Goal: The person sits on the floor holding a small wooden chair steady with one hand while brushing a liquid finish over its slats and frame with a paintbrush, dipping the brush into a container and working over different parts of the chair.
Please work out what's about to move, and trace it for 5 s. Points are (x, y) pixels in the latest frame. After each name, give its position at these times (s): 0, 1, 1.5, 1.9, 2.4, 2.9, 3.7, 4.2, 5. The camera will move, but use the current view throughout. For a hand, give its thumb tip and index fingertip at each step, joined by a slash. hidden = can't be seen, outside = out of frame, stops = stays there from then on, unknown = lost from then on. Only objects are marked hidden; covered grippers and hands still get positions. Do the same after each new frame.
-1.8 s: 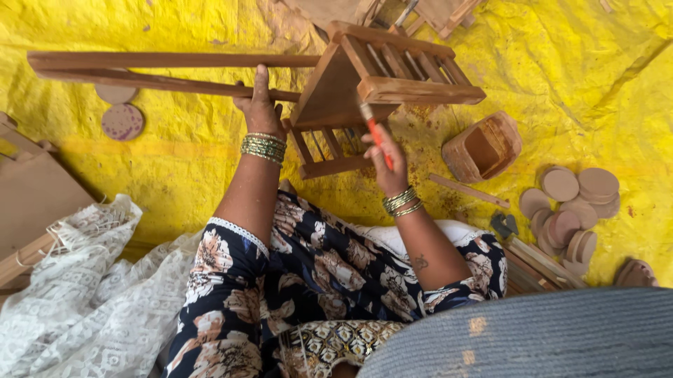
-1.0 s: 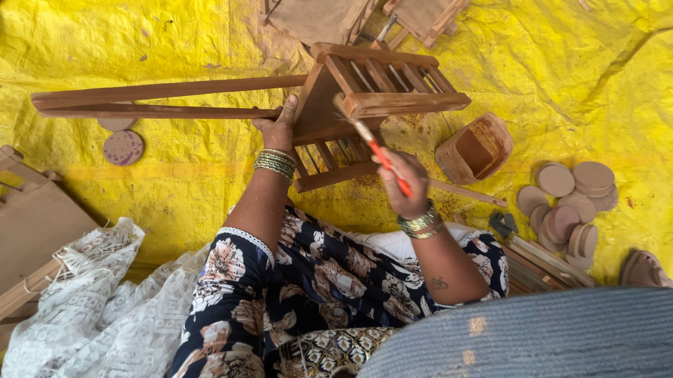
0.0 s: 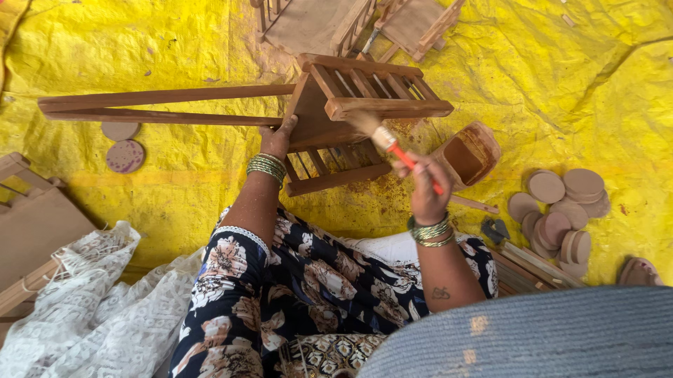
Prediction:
orange-handled paintbrush: (396, 150) (423, 143) (404, 153) (421, 147) (412, 146) (468, 151) (442, 140) (411, 150) (419, 138)
right hand: (420, 166)/(411, 156) (440, 151)/(432, 147) (415, 167)/(410, 157) (438, 153)/(432, 148) (419, 160)/(415, 150) (477, 149)/(473, 144) (455, 149)/(450, 142) (425, 169)/(421, 158) (421, 153)/(426, 140)

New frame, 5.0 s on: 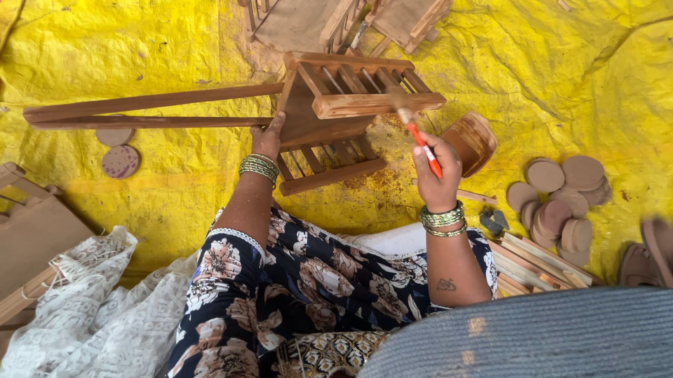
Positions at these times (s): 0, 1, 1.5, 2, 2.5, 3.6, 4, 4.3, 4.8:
small wooden slatted chair with long poles: (303, 108) (307, 106) (315, 99) (323, 92) (328, 90) (309, 113) (300, 120) (295, 115) (296, 114)
orange-handled paintbrush: (414, 131) (381, 158) (438, 132) (407, 202) (436, 223) (418, 118) (391, 156) (402, 136) (491, 152)
left hand: (283, 114)/(257, 124) (286, 109)/(262, 113) (235, 99)/(218, 101) (272, 94)/(228, 98) (298, 101)/(261, 86) (299, 112)/(284, 110) (293, 116)/(283, 115) stops
right hand: (416, 146)/(422, 134) (389, 172)/(387, 159) (431, 152)/(440, 135) (410, 214)/(410, 197) (439, 235)/(437, 218) (432, 125)/(430, 118) (408, 166)/(399, 158) (408, 147)/(405, 139) (487, 144)/(488, 147)

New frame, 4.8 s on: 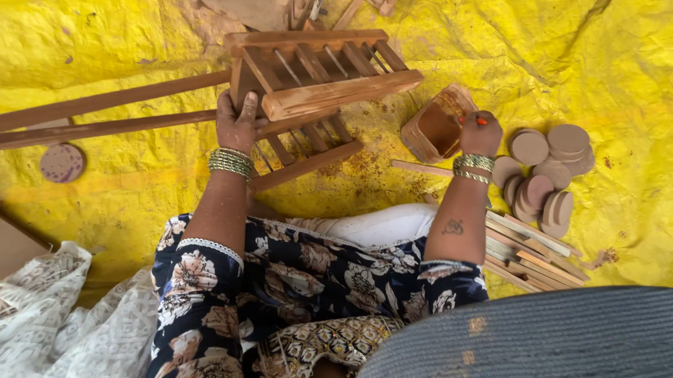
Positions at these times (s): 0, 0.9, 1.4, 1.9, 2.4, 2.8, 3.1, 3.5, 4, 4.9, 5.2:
orange-handled paintbrush: (475, 121) (459, 127) (458, 127) (484, 95) (421, 87) (368, 119) (415, 108) (421, 104) (417, 102) (405, 113) (452, 95)
right hand: (471, 112)/(472, 115) (477, 115)/(462, 122) (475, 117)/(463, 122) (511, 106)/(501, 106) (455, 95)/(437, 91) (385, 133)/(393, 122) (419, 113)/(420, 113) (427, 102)/(426, 107) (433, 103)/(427, 106) (420, 118)/(414, 124) (465, 88)/(459, 91)

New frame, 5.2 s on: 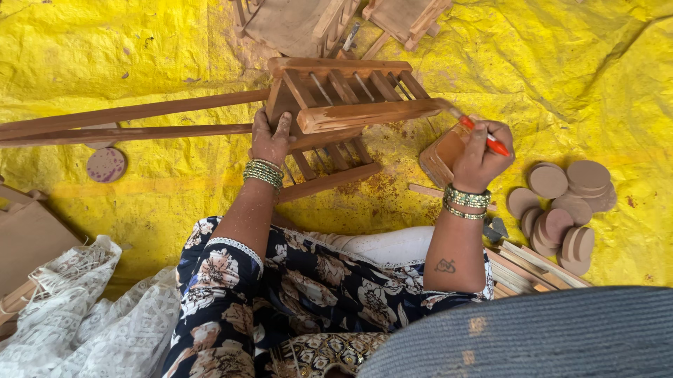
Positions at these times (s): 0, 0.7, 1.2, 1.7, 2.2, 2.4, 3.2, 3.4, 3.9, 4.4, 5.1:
small wooden slatted chair with long poles: (294, 110) (297, 113) (311, 113) (322, 107) (329, 103) (331, 98) (332, 94) (331, 94) (329, 95) (325, 96) (328, 102)
orange-handled paintbrush: (470, 125) (399, 150) (385, 146) (376, 144) (360, 175) (358, 171) (359, 166) (366, 171) (369, 163) (368, 154) (401, 173)
left hand: (287, 114)/(275, 107) (276, 108)/(274, 109) (287, 108)/(279, 110) (296, 102)/(295, 103) (302, 100)/(298, 100) (304, 95)/(296, 91) (307, 92)/(294, 81) (311, 93)/(294, 80) (310, 95)/(287, 81) (308, 101)/(286, 87) (310, 110)/(287, 98)
right hand: (483, 119)/(477, 121) (420, 161)/(415, 155) (408, 148)/(402, 148) (384, 155)/(385, 153) (362, 194)/(366, 189) (363, 191)/(364, 187) (362, 187)/(363, 179) (365, 193)/(364, 182) (371, 186)/(371, 176) (368, 176)/(368, 167) (396, 193)/(397, 183)

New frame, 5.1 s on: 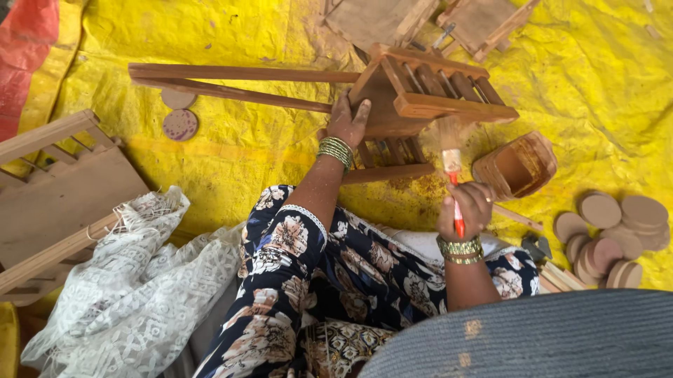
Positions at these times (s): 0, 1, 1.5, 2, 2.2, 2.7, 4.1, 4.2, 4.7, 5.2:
small wooden slatted chair with long poles: (384, 100) (386, 99) (385, 98) (383, 94) (384, 93) (384, 91) (360, 94) (359, 93) (362, 94) (365, 91)
orange-handled paintbrush: (453, 176) (489, 164) (461, 164) (407, 165) (465, 161) (421, 159) (488, 152) (468, 151) (493, 158) (451, 160)
left hand: (366, 105)/(344, 90) (370, 113)/(345, 94) (372, 109)/(343, 84) (370, 115)/(343, 81) (375, 114)/(346, 76) (378, 113)/(346, 71) (357, 121)/(326, 78) stops
right hand: (445, 195)/(447, 186) (482, 178)/(487, 170) (451, 186)/(457, 174) (404, 191)/(409, 176) (455, 176)/(462, 162) (415, 185)/(421, 167) (474, 156)/(488, 146) (458, 159)/(470, 147) (482, 163)/(491, 156) (445, 172)/(452, 165)

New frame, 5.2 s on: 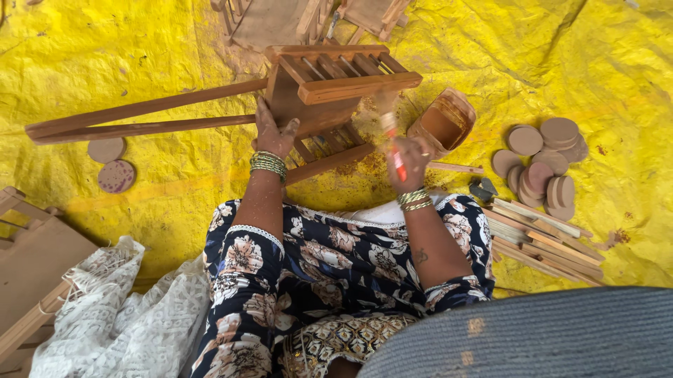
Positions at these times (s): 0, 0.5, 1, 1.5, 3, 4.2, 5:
small wooden slatted chair with long poles: (296, 97) (297, 89) (306, 84) (312, 84) (294, 112) (293, 107) (292, 106)
orange-handled paintbrush: (392, 136) (395, 124) (382, 121) (393, 104) (418, 131) (442, 113) (442, 124)
left hand: (295, 123)/(256, 97) (291, 121)/(250, 100) (316, 123)/(277, 98) (346, 119)/(311, 91) (293, 113)/(262, 105) stops
right hand: (390, 149)/(394, 141) (393, 138)/(397, 122) (382, 132)/(383, 115) (392, 122)/(394, 105) (424, 133)/(424, 131) (438, 121)/(437, 117) (439, 126)/(438, 120)

